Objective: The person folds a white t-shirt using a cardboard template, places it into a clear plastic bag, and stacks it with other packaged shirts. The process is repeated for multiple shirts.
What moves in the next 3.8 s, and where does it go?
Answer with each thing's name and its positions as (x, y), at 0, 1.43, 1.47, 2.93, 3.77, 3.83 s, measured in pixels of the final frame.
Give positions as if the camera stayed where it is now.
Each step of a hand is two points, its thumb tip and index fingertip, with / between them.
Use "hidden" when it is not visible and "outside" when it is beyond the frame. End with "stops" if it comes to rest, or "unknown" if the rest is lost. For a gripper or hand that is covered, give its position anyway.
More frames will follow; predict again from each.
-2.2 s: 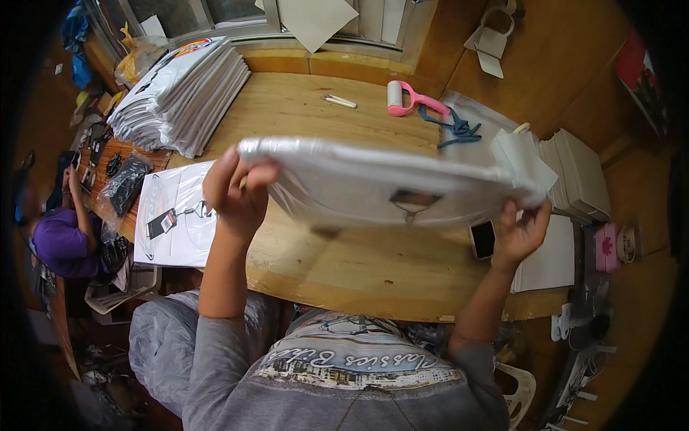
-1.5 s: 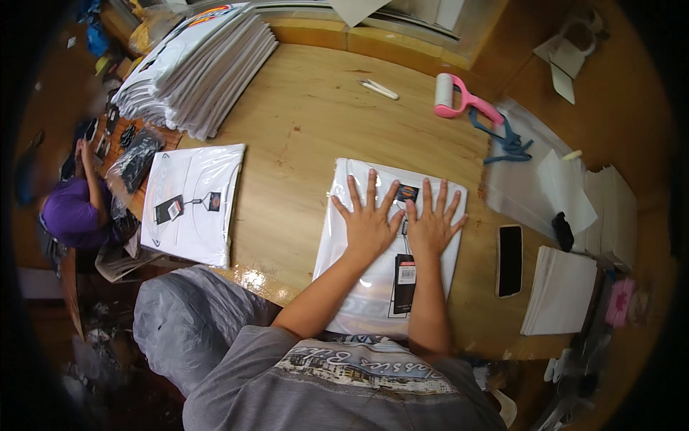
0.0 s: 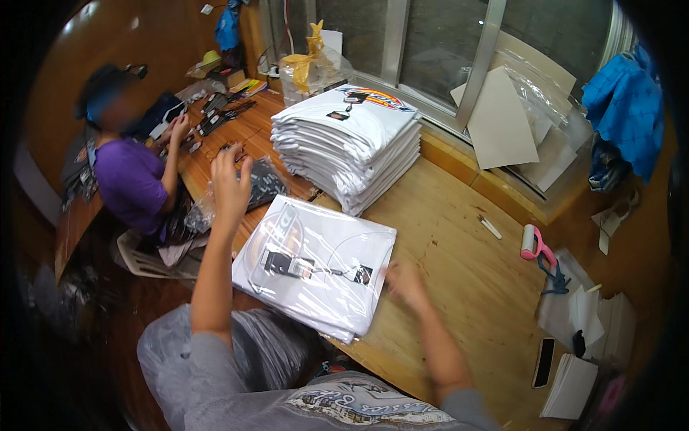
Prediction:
white t-shirt with logo and tag: (347, 114) (466, 273) (469, 300) (472, 353) stops
translucent paper sheet: (586, 312) (586, 312) (586, 312) (586, 312) (571, 302) (570, 301)
left hand: (250, 159)/(242, 146) (400, 320)/(392, 315) (404, 335)/(398, 330) (468, 346)/(463, 323) (472, 352)/(463, 345) (472, 352)/(463, 344)
right hand: (387, 264)/(392, 264) (490, 343)/(499, 322) (487, 359)/(495, 340) (584, 348)/(585, 350) (577, 323)/(577, 328) (576, 321)/(576, 327)

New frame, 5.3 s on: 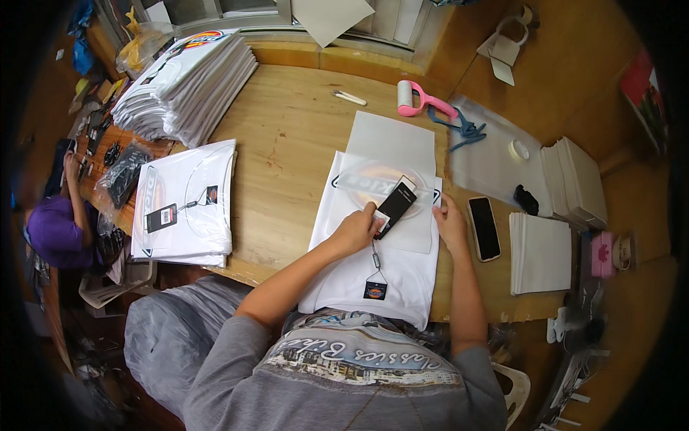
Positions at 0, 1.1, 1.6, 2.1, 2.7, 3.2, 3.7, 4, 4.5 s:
translucent paper sheet: (388, 178) (391, 174) (391, 172) (390, 174) (392, 164) (389, 166) (390, 185) (387, 192) (388, 194)
black smartphone: (483, 228) (483, 228) (483, 228) (483, 218) (394, 218) (395, 230) stops
left hand: (381, 222)/(372, 219) (353, 213)/(353, 189) (352, 200)/(354, 181) (354, 201)/(355, 182) (361, 181)/(361, 170) (364, 169)/(360, 160) (330, 201)/(344, 191) (317, 232)/(311, 222) (311, 243)/(303, 221)
right hand: (432, 211)/(440, 198) (427, 223)/(428, 212) (421, 223)/(425, 208) (474, 239)/(495, 209) (401, 205)/(399, 189) (405, 180)/(407, 168) (444, 218)/(424, 203) (436, 249)/(438, 241) (433, 266)/(454, 246)

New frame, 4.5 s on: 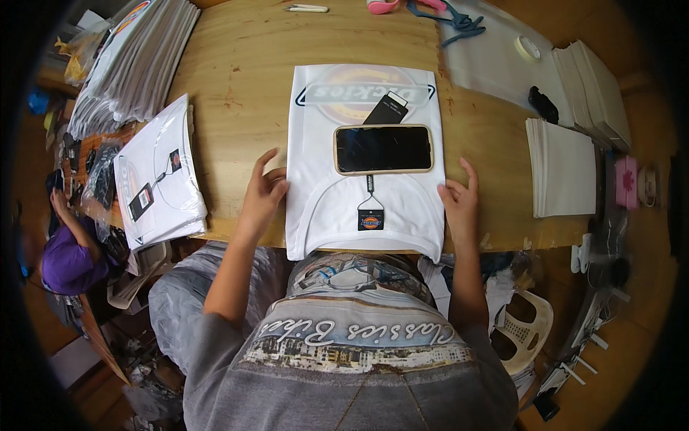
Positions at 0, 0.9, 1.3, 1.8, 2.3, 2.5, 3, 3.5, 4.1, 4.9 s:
clear plastic bag: (497, 59) (492, 55) (475, 51) (532, 28) (414, 118) (353, 65) (286, 19) (388, 20) outside outside
left hand: (290, 181)/(278, 156) (254, 228)/(234, 204) (260, 225)/(244, 202) (385, 143)/(383, 103) (400, 47)/(401, 46) outside outside outside unknown
right hand: (440, 186)/(463, 160) (459, 64)/(467, 63) (451, 58)/(454, 60) outside (463, 26)/outside (447, 44)/outside outside (534, 21)/(526, 17) unknown

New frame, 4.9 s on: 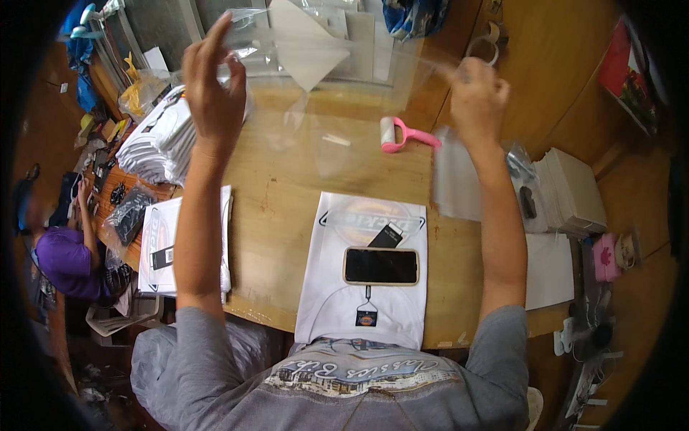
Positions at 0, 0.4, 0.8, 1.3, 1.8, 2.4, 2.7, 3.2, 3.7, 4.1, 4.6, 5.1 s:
white t-shirt with logo and tag: (364, 275) (364, 275) (364, 275) (364, 275) (364, 275) (364, 275) (364, 275) (333, 254) (338, 270) (381, 156) (371, 227) (370, 227)
translucent paper sheet: (370, 222) (370, 222) (370, 222) (370, 222) (370, 222) (370, 222) (370, 222) (302, 239) (309, 300) (332, 255) (368, 186) (367, 188)
black smartphone: (381, 266) (381, 266) (381, 266) (381, 266) (398, 263) (475, 262) stops
clear plastic bag: (334, 86) (387, 140) (369, 146) (373, 187) (368, 193) (369, 195) (361, 263) (341, 257) (347, 268) (384, 155) (370, 234) (370, 234)
left hand: (230, 56)/(228, 17) (322, 176)/(326, 169) (317, 186)/(317, 185) (309, 236)/(308, 234) (310, 241)/(305, 237) (307, 237)/(305, 241) (292, 324)/(287, 327) (377, 345)/(388, 343) (373, 208)/(362, 187) (324, 55)/(332, 64) (308, 271)/(306, 262) (313, 297)/(305, 273)
right hand: (455, 88)/(449, 75) (454, 160)/(458, 160) (422, 199)/(426, 195) (428, 248)/(431, 241) (408, 287)/(406, 256) (423, 250)/(424, 249) (421, 340)/(422, 340) (438, 282)/(442, 271) (402, 285)/(403, 272) (497, 122)/(488, 114) (377, 279)/(375, 276) (319, 317)/(323, 308)

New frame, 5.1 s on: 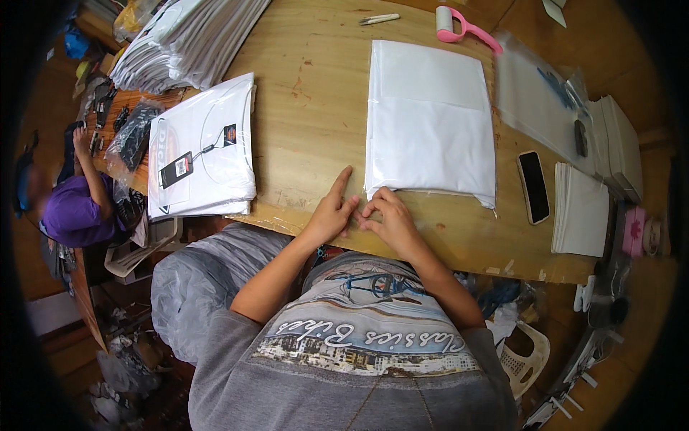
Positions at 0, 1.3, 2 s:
white t-shirt with logo and tag: (431, 121) (435, 129) (424, 134)
clear plastic bag: (431, 129) (436, 142) (428, 134)
left hand: (358, 200)/(348, 170) (354, 226)/(364, 218) (357, 163)/(347, 166)
right hand: (363, 225)/(369, 214) (488, 230)/(483, 220) (486, 187)/(489, 188)

